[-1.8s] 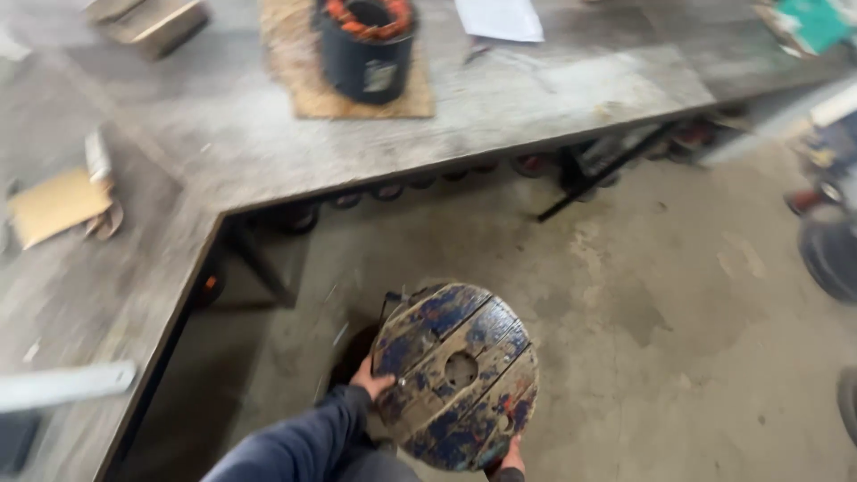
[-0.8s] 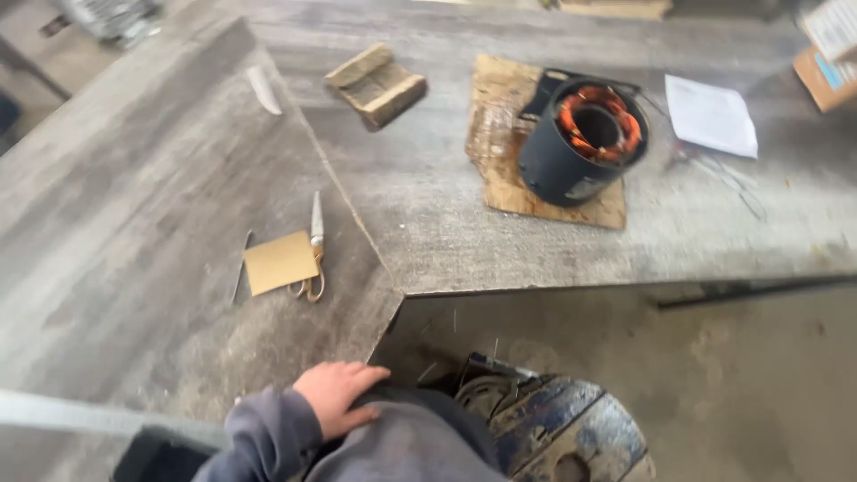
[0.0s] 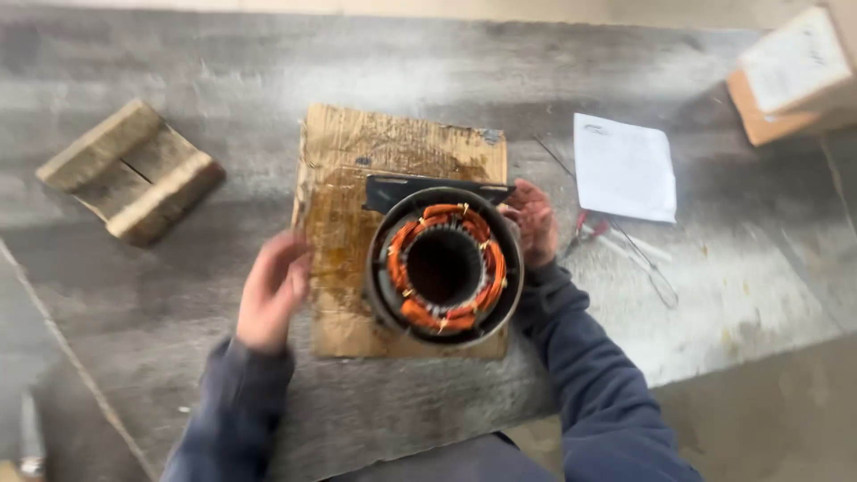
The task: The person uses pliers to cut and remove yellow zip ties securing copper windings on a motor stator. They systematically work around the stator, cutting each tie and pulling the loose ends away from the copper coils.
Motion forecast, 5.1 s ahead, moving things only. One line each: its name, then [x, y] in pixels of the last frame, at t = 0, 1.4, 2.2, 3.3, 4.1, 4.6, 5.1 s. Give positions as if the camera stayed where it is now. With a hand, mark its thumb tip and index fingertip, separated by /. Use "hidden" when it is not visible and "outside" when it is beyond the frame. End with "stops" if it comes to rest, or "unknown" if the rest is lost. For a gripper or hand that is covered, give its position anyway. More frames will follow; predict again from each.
motor stator with copper windings: [443, 264] [449, 186] [452, 238] [471, 227] [457, 237] stops
red-handled needle-nose pliers: [584, 230] [584, 230] hidden [521, 134] [582, 192] [570, 163] [552, 242]
left hand: [303, 281]/[301, 239] [379, 209]/[388, 203] [372, 234]/[376, 228] [396, 223]/[395, 212] [441, 219]/[442, 205] [498, 248]/[478, 252] [495, 240]/[482, 243]
right hand: [550, 214]/[521, 187] [485, 187]/[467, 185] [549, 142]/[544, 133] [542, 183]/[538, 177] [599, 230]/[580, 212] [583, 216]/[562, 208] [563, 233]/[543, 224]

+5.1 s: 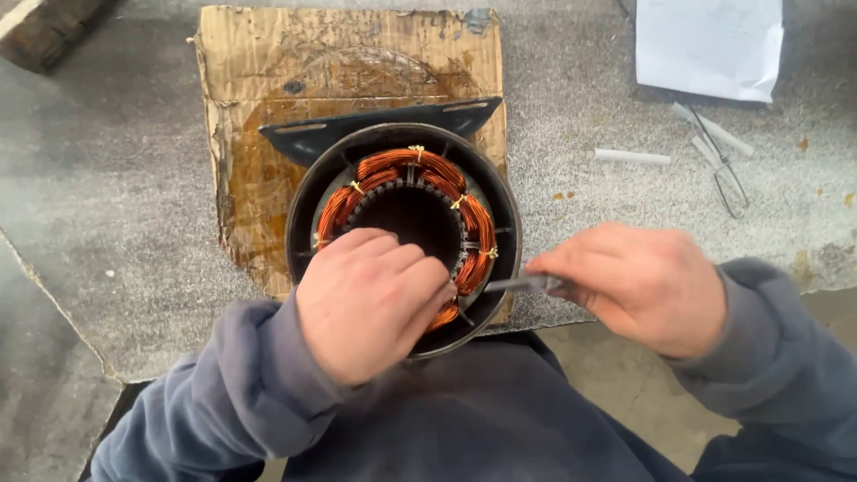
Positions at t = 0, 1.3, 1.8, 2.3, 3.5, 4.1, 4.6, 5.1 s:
red-handled needle-nose pliers: [538, 284] [507, 261] [507, 268] [497, 269] [561, 348] [539, 383] [577, 324] [495, 305]
knotted yellow tie piece: [457, 293] [457, 293] [459, 290] [456, 289] [557, 341] [350, 314] [183, 293] hidden
left hand: [449, 295]/[429, 290] [438, 295]/[451, 279] [438, 301]/[450, 282] [432, 305]/[444, 289] [442, 322]/[421, 318] [496, 422]/[526, 382] [236, 335]/[221, 304] [374, 310]/[373, 290]
right hand: [559, 291]/[536, 267] [550, 256]/[495, 227] [552, 267]/[492, 244] [537, 268]/[502, 253] [552, 321]/[540, 316] [517, 383]/[508, 364] [603, 326]/[569, 301] [572, 262]/[519, 260]

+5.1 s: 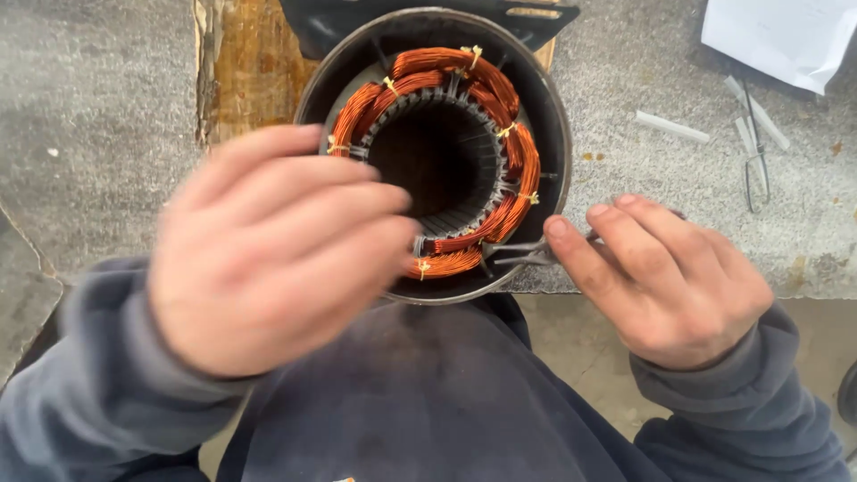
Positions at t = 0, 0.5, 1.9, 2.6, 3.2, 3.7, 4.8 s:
motor stator with copper windings: [433, 155] [433, 155] [433, 155] [434, 153] [445, 156] [441, 159] [389, 168]
red-handled needle-nose pliers: [536, 252] [527, 231] [519, 237] [520, 239] [535, 242] [541, 232] [597, 245]
short yellow tie scrap: hidden hidden hidden hidden hidden [460, 262] [582, 251]
left hand: [390, 239]/[393, 214] [458, 241]/[432, 235] [447, 244]/[433, 239] [441, 242]/[453, 239] [452, 246]/[454, 245] [454, 243]/[456, 238] [446, 259]/[434, 256]
right hand: [609, 223]/[553, 212] [606, 218]/[538, 187] [590, 211]/[518, 195] [571, 215]/[532, 209] [563, 231]/[545, 223] [565, 215]/[552, 219] [600, 269]/[606, 225]

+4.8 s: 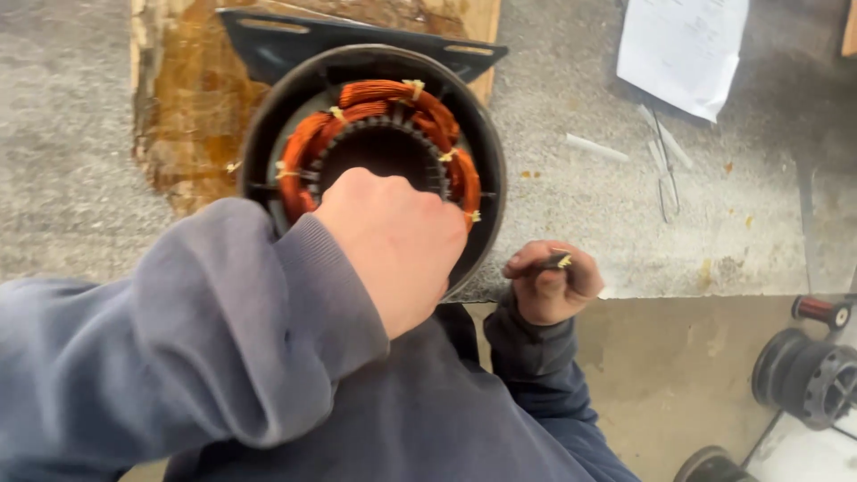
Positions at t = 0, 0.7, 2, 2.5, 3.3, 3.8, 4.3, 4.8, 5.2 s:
red-handled needle-nose pliers: [553, 264] [530, 253] [501, 261] [506, 253] [499, 254] [491, 256] [532, 274] [498, 301] [483, 288]
short yellow tie scrap: [562, 261] [527, 238] outside stops
left hand: [426, 268]/[413, 264] [428, 271]/[429, 232] [401, 248]/[425, 216] [454, 243]/[444, 242] [425, 242]/[426, 236] [408, 248]/[407, 231] [430, 253]/[425, 231] [429, 299]/[402, 282] [427, 272]/[408, 258]
right hand: [556, 285]/[561, 246] [527, 263]/[526, 236] [505, 262]/[506, 241] [507, 258]/[502, 237] [493, 256]/[494, 236] [485, 259]/[487, 239] [515, 273]/[527, 248] [543, 282]/[523, 258] [530, 283]/[519, 251]

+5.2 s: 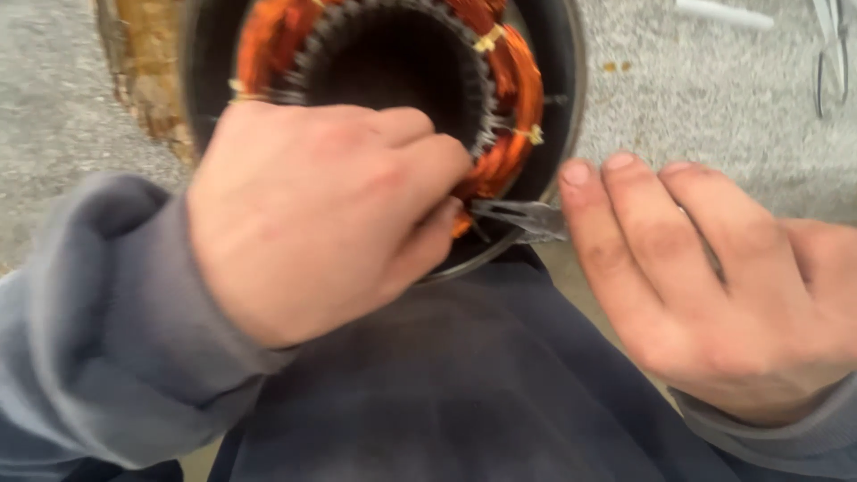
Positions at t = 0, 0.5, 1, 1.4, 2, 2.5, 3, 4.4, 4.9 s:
red-handled needle-nose pliers: [538, 221] [535, 222] [541, 208] [551, 214] [572, 194] [548, 192] [530, 185] [575, 190] [545, 182]
long yellow tie strand: hidden hidden hidden hidden hidden hidden hidden [572, 177] [525, 171]
left hand: [453, 210]/[424, 196] [467, 198]/[428, 174] [435, 194]/[443, 174] [445, 204]/[437, 189] [458, 207]/[436, 187] [430, 203]/[421, 193] [413, 205]/[416, 200] [423, 214]/[388, 210] [411, 210]/[409, 141]
right hand: [610, 205]/[588, 159] [600, 216]/[588, 166] [617, 222]/[588, 163] [622, 227]/[595, 173] [631, 186]/[589, 158] [603, 159]/[557, 147] [585, 151]/[540, 140] [571, 199]/[565, 173] [538, 188]/[530, 166]

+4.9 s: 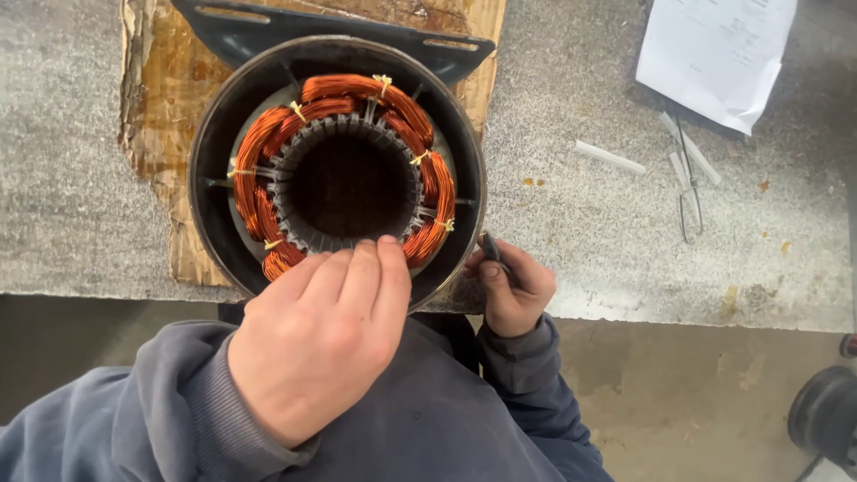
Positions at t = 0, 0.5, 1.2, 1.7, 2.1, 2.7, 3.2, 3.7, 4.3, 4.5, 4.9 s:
motor stator with copper windings: [337, 177] [337, 177] [337, 177] [337, 177] [337, 177] [450, 210] [446, 214] [399, 187] [426, 161] stops
stained cardboard sheet: [305, 107] [305, 107] [305, 107] [305, 107] [305, 107] [305, 107] [305, 107] [250, 102] [342, 69] stops
red-handled needle-nose pliers: [495, 257] [482, 304] [452, 357] [544, 306] [547, 302] [570, 354] [590, 362] [575, 267] [527, 279] stops
long yellow tie strand: [482, 238] [481, 314] hidden hidden [24, 35] stops
left hand: [381, 289]/[387, 236] [434, 315]/[438, 249] [202, 328]/[245, 297] outside [33, 163]/outside [310, 98]/[352, 73] [313, 137]/[325, 107] [232, 193]/[191, 133] [443, 274]/[451, 240] [449, 276]/[459, 239] [446, 273]/[471, 255]
right hand: [489, 262]/[485, 241] [490, 292]/[491, 278] [457, 332]/[440, 325] [522, 307]/[535, 281] [513, 290]/[532, 272] [552, 360]/[582, 329] [563, 348]/[589, 315] [545, 246]/[574, 208] [561, 268]/[554, 231] [570, 272]/[562, 232] [574, 255]/[571, 219]

